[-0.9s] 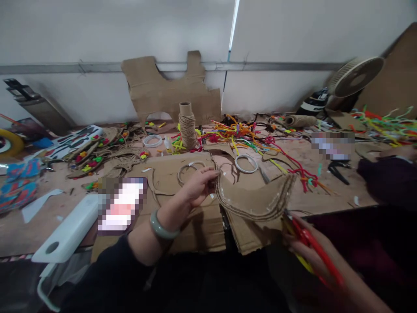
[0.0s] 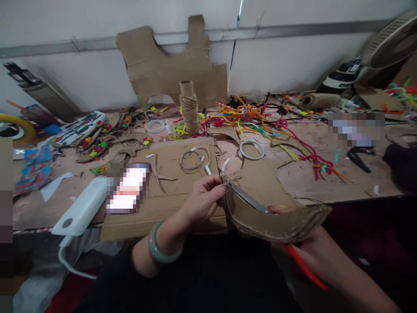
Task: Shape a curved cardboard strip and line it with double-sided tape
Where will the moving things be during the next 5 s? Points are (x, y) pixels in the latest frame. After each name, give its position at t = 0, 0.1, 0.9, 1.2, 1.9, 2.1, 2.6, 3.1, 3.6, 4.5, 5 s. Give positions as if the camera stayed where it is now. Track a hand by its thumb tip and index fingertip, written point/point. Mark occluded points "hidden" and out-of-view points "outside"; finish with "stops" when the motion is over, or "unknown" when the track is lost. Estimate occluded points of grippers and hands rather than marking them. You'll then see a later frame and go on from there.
curved cardboard strip edged with twine: (270, 226) (267, 226) (260, 232) (260, 236) (258, 236) (258, 232) (257, 233) (257, 235) (257, 234) (257, 237) (259, 242)
scissors with red and yellow handles: (279, 219) (277, 219) (271, 215) (271, 217) (270, 219) (269, 218) (268, 220) (266, 221) (264, 219) stops
left hand: (231, 188)/(227, 191) (229, 188)/(227, 192) (222, 183)/(216, 189) (225, 187)/(219, 192) (222, 189)/(221, 190) (222, 188)/(220, 189) (223, 187)/(223, 189) (223, 186)/(222, 187) (223, 186)/(221, 187) (224, 186)/(224, 189) (225, 193)/(224, 194)
right hand: (271, 239)/(262, 216) (272, 233)/(263, 212) (274, 225)/(264, 211) (272, 227)/(260, 208) (271, 230)/(260, 206) (271, 227)/(260, 206) (268, 228)/(256, 208) (267, 227)/(255, 208) (263, 224)/(254, 209) (262, 224)/(252, 207) (255, 224)/(251, 205)

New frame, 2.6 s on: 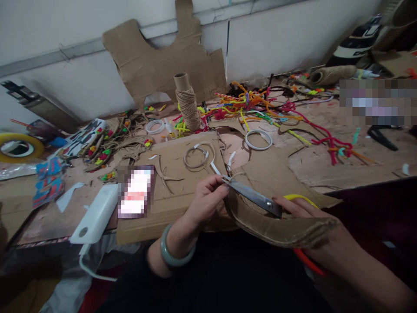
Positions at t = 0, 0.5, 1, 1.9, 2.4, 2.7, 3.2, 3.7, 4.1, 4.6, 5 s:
curved cardboard strip edged with twine: (274, 231) (274, 234) (274, 233) (274, 236) (277, 240) (276, 239) (274, 230) (273, 221) (248, 189) (227, 185) (226, 187)
scissors with red and yellow handles: (283, 213) (280, 214) (278, 212) (277, 212) (276, 211) (275, 209) (298, 159) (292, 151) (297, 152) stops
left hand: (232, 184)/(231, 186) (232, 184)/(230, 185) (231, 183)/(230, 184) (232, 184)/(233, 186) (235, 190)/(233, 192) (235, 186)/(234, 189) (232, 179)/(229, 185) (234, 168)/(227, 175) (230, 142)/(230, 149) (225, 144)/(221, 150) (222, 144)/(218, 151)
right hand: (284, 222)/(269, 201) (283, 221)/(268, 202) (278, 218)/(267, 202) (276, 218)/(264, 201) (269, 218)/(263, 199) (268, 215)/(262, 200) (293, 165)/(299, 149) (287, 146)/(294, 143) (228, 131)/(225, 142) (217, 140)/(223, 146) (219, 147)/(217, 147)

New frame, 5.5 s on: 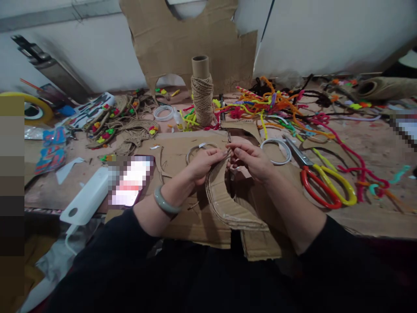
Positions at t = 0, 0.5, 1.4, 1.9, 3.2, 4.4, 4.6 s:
curved cardboard strip edged with twine: (225, 206) (190, 185) (188, 176) (193, 134) (194, 121) (184, 117) (182, 115)
scissors with red and yellow handles: (316, 176) (316, 176) (316, 176) (316, 176) (316, 176) (344, 217) (307, 225)
left hand: (231, 153)/(227, 158) (234, 152)/(233, 162) (237, 161)/(238, 166) (229, 163)/(228, 159) (226, 150)/(224, 154) (220, 154)/(219, 154) (218, 154)/(218, 155)
right hand: (230, 151)/(225, 148) (230, 157)/(231, 159) (230, 159)/(230, 157) (240, 148)/(242, 147) (251, 148)/(246, 144) (311, 208)/(317, 206) (284, 213)/(288, 191)

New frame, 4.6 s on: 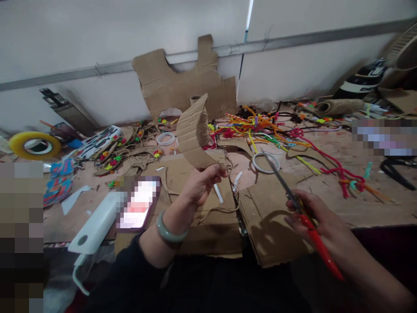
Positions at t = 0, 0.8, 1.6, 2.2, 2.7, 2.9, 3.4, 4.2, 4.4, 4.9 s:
curved cardboard strip edged with twine: (190, 139) (186, 136) (187, 133) (188, 133) (191, 134) (191, 134) (191, 134) (195, 139) (198, 140) (195, 139)
scissors with red and yellow handles: (304, 220) (277, 221) (278, 224) (278, 222) (279, 223) (277, 222) (277, 222) (275, 220) (272, 217) (275, 212)
left hand: (220, 166)/(220, 167) (220, 169)/(217, 173) (222, 171)/(219, 167) (223, 171)/(219, 167) (228, 173)/(223, 165) (227, 173)/(222, 163) (226, 172)/(221, 157) (229, 173)/(225, 165) (232, 174)/(228, 169) (229, 175)/(223, 169)
right hand: (283, 213)/(283, 194) (262, 224)/(260, 202) (266, 228)/(259, 206) (263, 229)/(259, 206) (264, 230)/(260, 206) (263, 229)/(259, 206) (262, 228)/(260, 203) (262, 226)/(262, 203) (260, 224)/(261, 201) (260, 217)/(260, 196)

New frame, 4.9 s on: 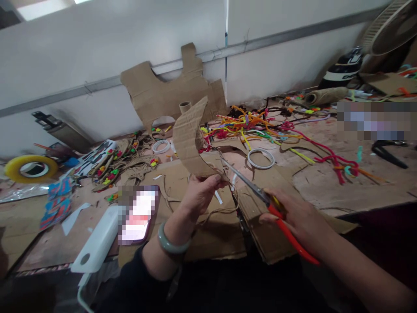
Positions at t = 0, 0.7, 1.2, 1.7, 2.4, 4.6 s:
curved cardboard strip edged with twine: (186, 143) (237, 219) (234, 211) (230, 209) (231, 208) (226, 201)
scissors with red and yellow handles: (274, 206) (283, 187) (305, 169) stops
left hand: (223, 175)/(217, 170) (223, 178)/(227, 172) (223, 176)/(225, 165) (224, 172)/(222, 178) (228, 171)/(223, 180) unknown
right hand: (260, 213)/(258, 192) (274, 178)/(271, 177) (227, 193)/(239, 199) (221, 177)/(226, 181) (219, 164)/(229, 173) (235, 156)/(240, 169)

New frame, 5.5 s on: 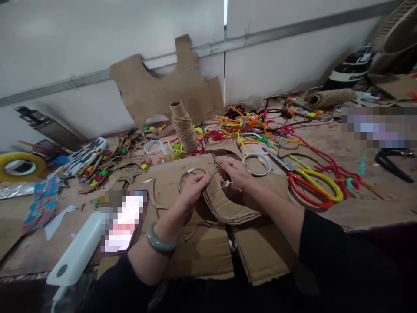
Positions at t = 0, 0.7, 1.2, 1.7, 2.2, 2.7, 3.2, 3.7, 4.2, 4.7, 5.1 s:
curved cardboard strip edged with twine: (220, 203) (221, 197) (220, 189) (216, 190) (214, 190) (216, 200) (217, 194) (214, 185) (215, 177) (217, 166) (217, 159)
left hand: (215, 176)/(212, 184) (213, 175)/(210, 185) (214, 175)/(209, 185) (212, 174)/(206, 183) (209, 172)/(205, 180) (212, 173)/(207, 183) (211, 174)/(207, 185) (211, 174)/(208, 181) (211, 173)/(206, 183) stops
right hand: (216, 161)/(223, 175) (216, 164)/(222, 173) (219, 160)/(226, 174) (214, 168)/(224, 180) (211, 177)/(219, 183) (212, 172)/(220, 181) (222, 158)/(224, 174) (216, 166)/(222, 179) (215, 171)/(220, 177) (215, 170)/(220, 177) (213, 175)/(218, 180)

